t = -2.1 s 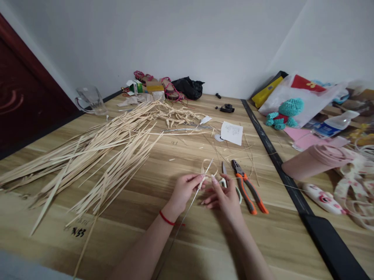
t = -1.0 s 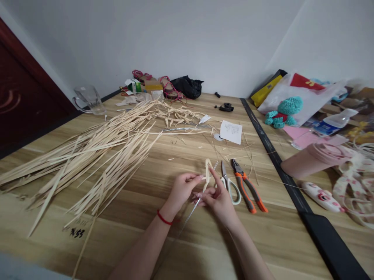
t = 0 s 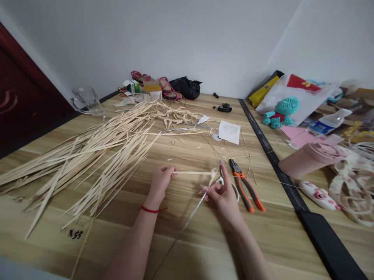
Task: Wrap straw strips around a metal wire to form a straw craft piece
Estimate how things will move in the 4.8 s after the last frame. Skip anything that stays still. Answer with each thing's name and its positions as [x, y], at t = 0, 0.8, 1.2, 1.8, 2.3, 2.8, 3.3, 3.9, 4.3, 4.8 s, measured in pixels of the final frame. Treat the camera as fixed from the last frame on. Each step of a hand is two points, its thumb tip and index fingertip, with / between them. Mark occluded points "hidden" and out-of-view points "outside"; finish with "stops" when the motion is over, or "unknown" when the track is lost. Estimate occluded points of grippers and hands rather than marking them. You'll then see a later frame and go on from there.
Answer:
thin metal wire: [196, 209] [194, 210] [197, 208] [210, 215] [218, 217] [218, 217] [220, 217] [223, 220] stops
pale straw strip: [193, 173] [201, 179] [203, 181] [204, 181] [207, 185] [209, 186] [213, 187] [215, 189] stops
left hand: [174, 169]/[173, 174] [196, 181]/[202, 180] [200, 180]/[199, 191] [200, 184]/[196, 193] [204, 186]/[199, 195] [209, 189]/[201, 200] [212, 191]/[207, 204] [218, 197]/[210, 216] stops
right hand: [206, 186]/[223, 167] [200, 191]/[207, 172] [199, 194]/[204, 174] [208, 189]/[206, 176] [217, 178]/[210, 177] [217, 177]/[213, 181] [222, 175]/[217, 181] [223, 176]/[219, 181] stops

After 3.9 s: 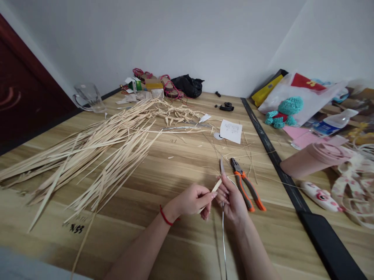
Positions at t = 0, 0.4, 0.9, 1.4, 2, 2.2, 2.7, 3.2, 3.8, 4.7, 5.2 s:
thin metal wire: [223, 218] [224, 219] [225, 219] [225, 219] [205, 221] [202, 223] [203, 225] [205, 228] [201, 225] [208, 220] [207, 220]
pale straw strip: [215, 187] [217, 188] [218, 187] [216, 188] [192, 182] [191, 181] [192, 188] [191, 188] [182, 165] [181, 178] [191, 184]
left hand: [218, 195]/[210, 214] [219, 198]/[210, 215] [218, 198]/[209, 216] [218, 199]/[207, 216] [187, 169]/[192, 182] [188, 170]/[193, 177] [197, 177]/[198, 184] [196, 177]/[197, 183] [170, 162]/[182, 180] [165, 175]/[165, 185] [191, 176]/[195, 169]
right hand: [223, 175]/[220, 179] [223, 175]/[220, 179] [224, 175]/[220, 180] [222, 176]/[217, 180] [199, 186]/[193, 185] [197, 190]/[191, 188] [190, 194]/[190, 202] [188, 193]/[195, 207] [190, 199]/[181, 205] [199, 189]/[193, 178] [197, 190]/[194, 177]

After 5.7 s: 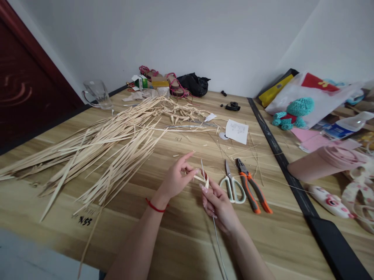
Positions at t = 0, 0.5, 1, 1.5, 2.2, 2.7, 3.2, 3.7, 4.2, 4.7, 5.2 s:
thin metal wire: [214, 219] [213, 219] [212, 219] [198, 216] [194, 216] [186, 201] [185, 203] [185, 205] [185, 205] [190, 207] [190, 206]
pale straw strip: [200, 178] [207, 179] [205, 184] [205, 176] [198, 188] [210, 188] [215, 189] [213, 200] [214, 202] stops
left hand: [197, 171]/[195, 152] [204, 176]/[206, 164] [207, 174]/[207, 175] [183, 157]/[185, 157] [193, 160]/[195, 162] [204, 168]/[208, 173] [204, 169]/[210, 174] [206, 170]/[211, 175] [205, 168]/[211, 173] [208, 170]/[211, 176] [208, 171]/[212, 176]
right hand: [204, 188]/[201, 175] [204, 187]/[200, 182] [209, 184]/[199, 195] [229, 182]/[219, 186] [190, 200]/[188, 201] [201, 189]/[196, 194] [211, 181]/[201, 190] [208, 184]/[203, 190] [208, 185]/[204, 193] stops

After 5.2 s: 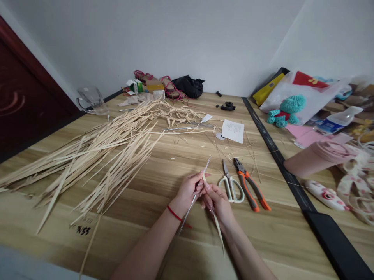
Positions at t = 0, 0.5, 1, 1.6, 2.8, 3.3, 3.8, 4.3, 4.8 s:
thin metal wire: [189, 208] [190, 208] [194, 209] [202, 207] [194, 212] [197, 212] [208, 216] [203, 211] [202, 212]
pale straw strip: [213, 206] [210, 206] [225, 204] [232, 199] [205, 168] [207, 168] [208, 170] [208, 171] [204, 169]
left hand: [205, 172]/[210, 177] [203, 171]/[209, 176] [213, 178]/[214, 186] [223, 195]/[228, 186] [213, 179]/[217, 182] [213, 178]/[218, 186] [212, 178]/[220, 181] [211, 176]/[211, 172] [209, 178]/[211, 174]
right hand: [207, 185]/[204, 193] [206, 185]/[203, 192] [220, 179]/[215, 186] [229, 176]/[223, 175] [233, 173]/[228, 182] [215, 182]/[212, 188] [214, 182]/[213, 191] [208, 189]/[205, 189] [210, 186]/[207, 189]

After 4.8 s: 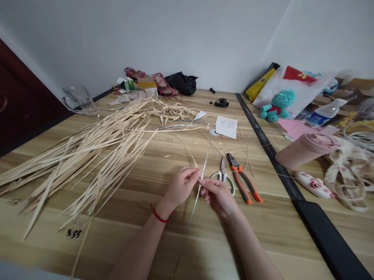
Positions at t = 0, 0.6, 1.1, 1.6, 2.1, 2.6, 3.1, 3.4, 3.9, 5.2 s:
thin metal wire: [194, 208] [190, 204] [188, 204] [191, 203] [196, 207] [197, 208] [195, 206] [196, 207] [202, 209] [212, 206]
pale straw strip: [196, 166] [214, 167] [215, 170] [230, 172] [215, 176] [212, 175] [208, 177] [207, 180] [210, 185] [214, 184]
left hand: [200, 174]/[203, 170] [200, 174]/[205, 170] [200, 176]/[206, 176] [205, 177]/[209, 172] [211, 184]/[210, 171] [212, 185]/[211, 173] [212, 183]/[211, 181] [213, 186]/[209, 185] [213, 187]/[209, 193] [209, 182]/[212, 194]
right hand: [202, 182]/[199, 185] [214, 175]/[209, 169] [240, 168]/[236, 162] [237, 169]/[228, 162] [225, 172]/[225, 164] [219, 173]/[221, 165] [215, 173]/[213, 171] [211, 173]/[209, 177] [212, 174]/[212, 181] [220, 170]/[218, 173]

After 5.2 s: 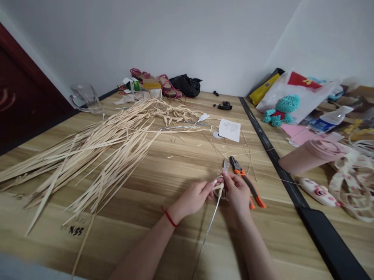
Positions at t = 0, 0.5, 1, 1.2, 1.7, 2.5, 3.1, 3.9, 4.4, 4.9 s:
thin metal wire: [216, 209] [212, 208] [219, 213] [224, 215] [224, 216] [223, 215] [223, 215] [218, 215] [211, 221] [211, 224]
pale straw strip: [218, 187] [215, 185] [212, 182] [211, 184] [204, 204] [207, 203] [208, 203] [195, 198] [198, 183] [198, 184]
left hand: [213, 184]/[215, 197] [210, 183]/[207, 196] [211, 185]/[206, 198] [213, 185]/[207, 197] [217, 189]/[209, 204] [217, 189]/[211, 204] [218, 194]/[210, 208] [209, 180]/[208, 197] [201, 175]/[204, 181] [201, 175]/[203, 183]
right hand: [224, 173]/[222, 175] [223, 171]/[216, 179] [217, 176]/[213, 178] [219, 173]/[212, 178] [216, 175]/[211, 178] [218, 174]/[212, 175] [218, 175]/[211, 177] [212, 178]/[210, 185] [199, 195]/[197, 194] [193, 191]/[199, 204]

